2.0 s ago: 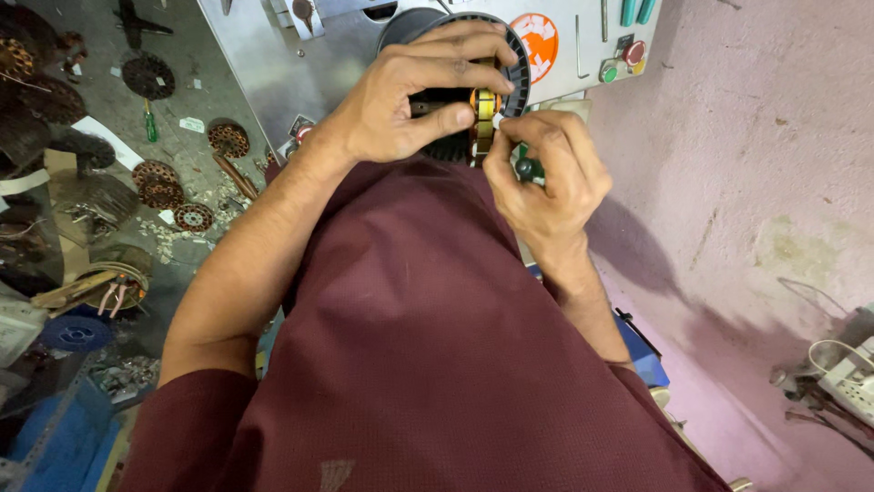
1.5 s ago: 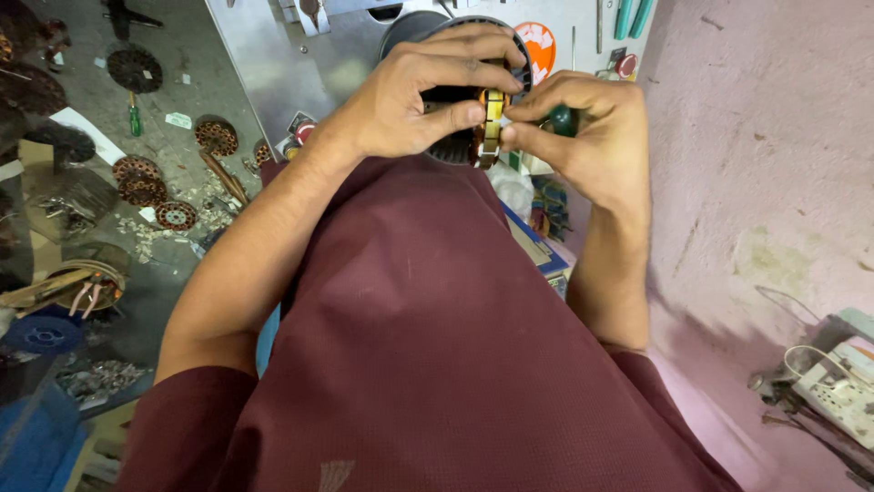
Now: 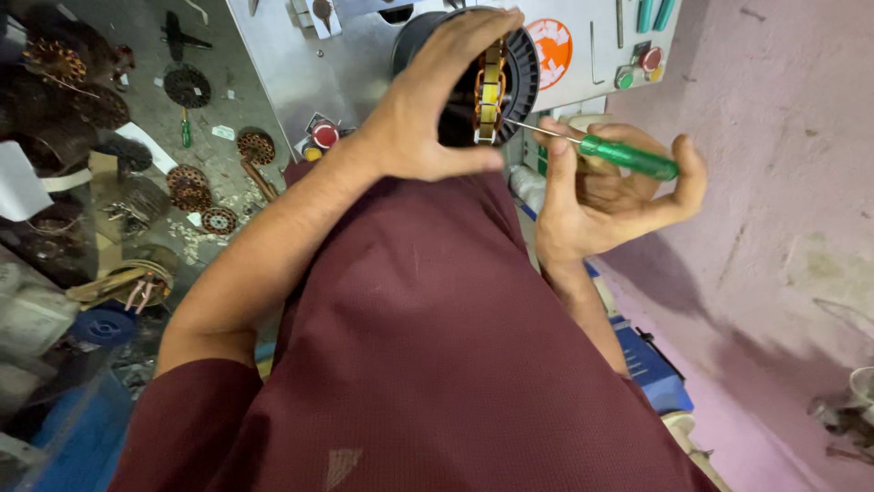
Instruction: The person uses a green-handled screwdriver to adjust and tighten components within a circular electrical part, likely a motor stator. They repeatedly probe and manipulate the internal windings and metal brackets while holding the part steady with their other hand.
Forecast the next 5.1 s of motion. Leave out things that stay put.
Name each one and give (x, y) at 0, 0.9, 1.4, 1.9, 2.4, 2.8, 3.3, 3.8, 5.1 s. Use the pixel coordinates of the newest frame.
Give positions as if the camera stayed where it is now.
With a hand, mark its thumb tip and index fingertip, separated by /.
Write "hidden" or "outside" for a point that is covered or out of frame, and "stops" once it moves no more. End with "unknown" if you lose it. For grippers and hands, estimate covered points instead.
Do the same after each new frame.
green-handled screwdriver: (593, 146) (563, 129) (596, 107) (658, 124) (552, 74) (550, 67) (549, 58) (585, 47) (535, 151)
copper-wound motor stator: (489, 93) (491, 112) (489, 113) (485, 110) (478, 111) (488, 102) (509, 102) (478, 113) (474, 53)
left hand: (491, 163)/(498, 27) (481, 132)/(505, 87) (483, 123)/(504, 85) (477, 120)/(503, 62) (445, 54)/outside (455, 46)/outside (510, 62)/(507, 20) (494, 94)/(494, 60) (479, 141)/(474, 127)
right hand: (559, 140)/(684, 146) (537, 132)/(609, 133) (562, 96)/(649, 71) (625, 116)/(712, 110) (543, 73)/(549, 65) (546, 60)/(555, 56) (555, 48)/(562, 42) (565, 29)/(590, 12) (503, 126)/(503, 124)

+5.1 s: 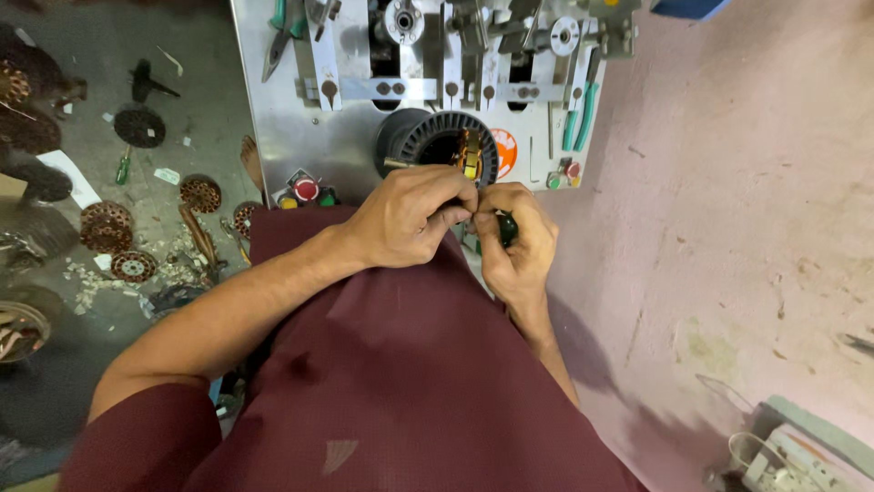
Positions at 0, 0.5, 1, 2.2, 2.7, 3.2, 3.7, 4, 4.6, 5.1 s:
green-handled screwdriver: (504, 228) (515, 238) (508, 237) (498, 220) (526, 199) (526, 191) (544, 196) (544, 223) (528, 251) (523, 224)
copper-wound motor stator: (468, 156) (473, 186) (474, 189) (468, 184) (468, 185) (467, 195) (473, 181) (470, 190) (482, 191) (483, 195)
left hand: (464, 216)/(463, 205) (455, 200)/(488, 162) (463, 202)/(487, 176) (463, 193)/(482, 173) (457, 207)/(482, 170) (458, 211)/(484, 175) (468, 239)/(497, 119) (467, 242)/(493, 138) (470, 213)/(504, 165) (470, 210)/(495, 177)
right hand: (482, 208)/(484, 206) (485, 209)/(499, 204) (486, 205)/(499, 201) (481, 206)/(488, 197) (483, 202)/(490, 191) (477, 196)/(490, 188) (564, 185)/(583, 169) (522, 222)/(592, 219) (504, 236)/(577, 265) (504, 219)/(554, 230)

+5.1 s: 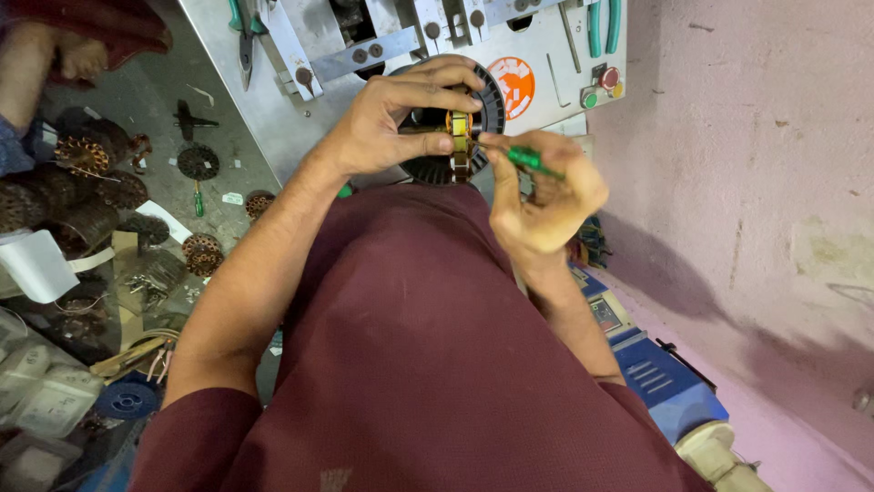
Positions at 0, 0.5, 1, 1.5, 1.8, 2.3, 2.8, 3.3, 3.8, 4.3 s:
green-handled screwdriver: (518, 154) (548, 126) (505, 142) (518, 88) (519, 88) (521, 88) (523, 88) (539, 84) (564, 102) (523, 167)
copper-wound motor stator: (460, 133) (456, 132) (436, 138) (424, 133) (431, 129) (437, 123) (419, 123) (428, 119) stops
left hand: (457, 153)/(476, 105) (454, 137)/(474, 102) (449, 133)/(468, 100) (415, 126)/(438, 65) (415, 120)/(438, 61) (420, 112)/(441, 55) (418, 103)/(426, 69) (437, 110)/(450, 86) (464, 141)/(465, 99) (461, 152)/(451, 140)
right hand: (499, 154)/(552, 153) (519, 116)/(603, 91) (498, 148)/(514, 133) (505, 87)/(509, 68) (493, 91)/(501, 78) (499, 91)/(506, 79) (511, 85)/(519, 78) (520, 77)/(526, 70) (527, 88)/(544, 62) (477, 150)/(485, 139)

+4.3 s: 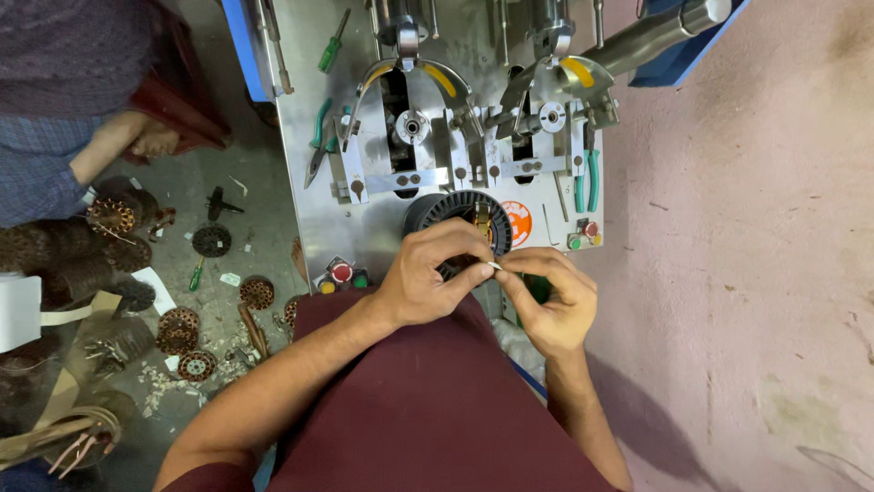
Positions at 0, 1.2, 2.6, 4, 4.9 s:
green-handled screwdriver: (534, 287) (514, 287) (508, 280) (523, 254) (525, 257)
copper-wound motor stator: (482, 225) (476, 254) (463, 259) (466, 266) (470, 267)
left hand: (490, 269)/(485, 259) (475, 268)/(489, 237) (468, 260)/(485, 241) (465, 277)/(487, 243) (470, 263)/(482, 243)
right hand: (500, 270)/(509, 263) (491, 265)/(502, 261) (485, 264)/(491, 266) (492, 260)/(496, 249) (490, 262)/(498, 251)

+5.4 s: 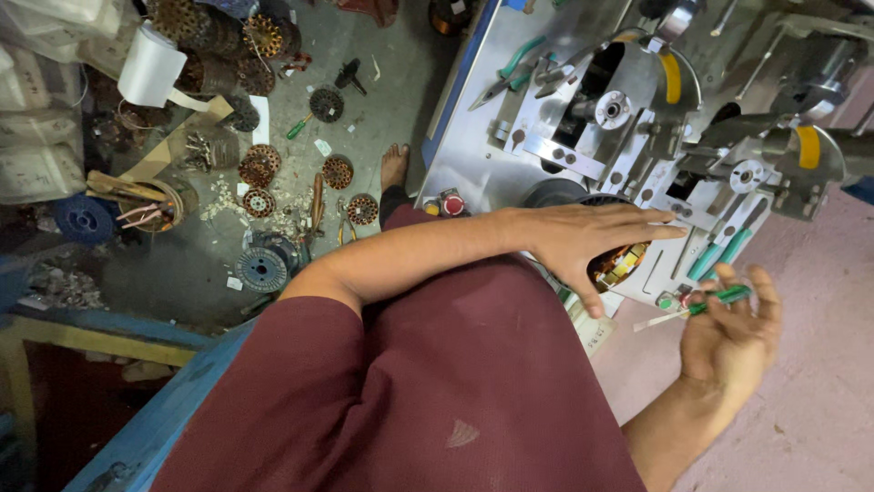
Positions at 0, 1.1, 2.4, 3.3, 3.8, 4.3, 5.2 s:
green-handled screwdriver: (694, 309) (700, 300) (692, 325) (731, 298) (739, 284) (704, 276) (674, 272)
copper-wound motor stator: (621, 264) (633, 261) (642, 262) (650, 261) (651, 264) (646, 258) (641, 252)
left hand: (589, 315)/(679, 229) (620, 285)/(665, 245) (640, 265)/(668, 252) (648, 263)/(670, 251) (654, 261)/(671, 256) (646, 260)/(662, 252) (648, 239)/(679, 233)
right hand: (720, 296)/(759, 271) (697, 297)/(732, 293) (668, 305)/(751, 354) (704, 286)/(791, 305) (713, 269)/(801, 277) (676, 275)/(744, 261) (631, 250)/(643, 252)

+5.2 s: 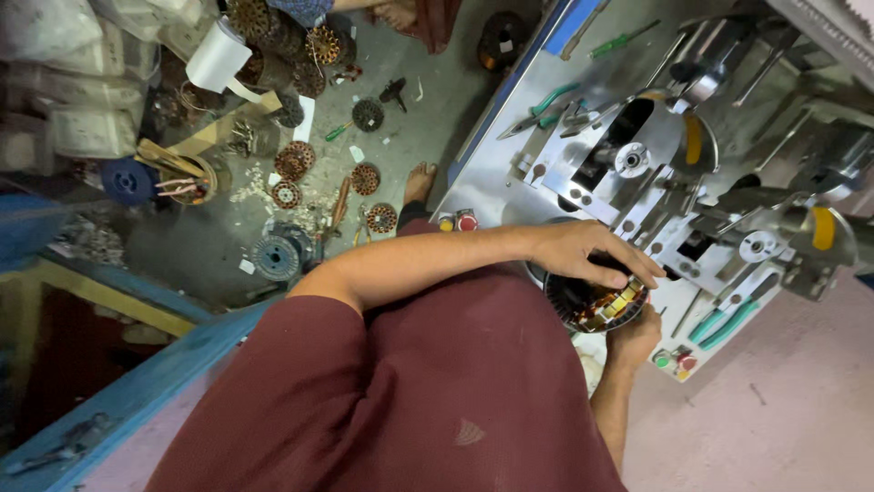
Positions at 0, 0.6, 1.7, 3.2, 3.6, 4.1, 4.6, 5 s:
green-handled screwdriver: (653, 330) (647, 327) (681, 384) (669, 372) (660, 368) (662, 368) (666, 366) (671, 369)
small white insulation piece: hidden hidden (665, 337) (662, 331) (650, 329) (653, 327) (657, 326) (661, 331)
left hand: (626, 290)/(657, 290) (633, 299)/(664, 296) (654, 340)/(663, 325) (649, 335)/(664, 323) (643, 332)/(654, 320) (641, 332)/(647, 319) (647, 333)/(652, 318) (652, 337)/(659, 324)
right hand: (618, 300)/(630, 305) (631, 312)/(648, 312) (672, 345)/(697, 353) (657, 335)/(679, 340) (648, 338)/(672, 340) (645, 334)/(668, 335) (650, 331)/(671, 334) (654, 338)/(677, 341)

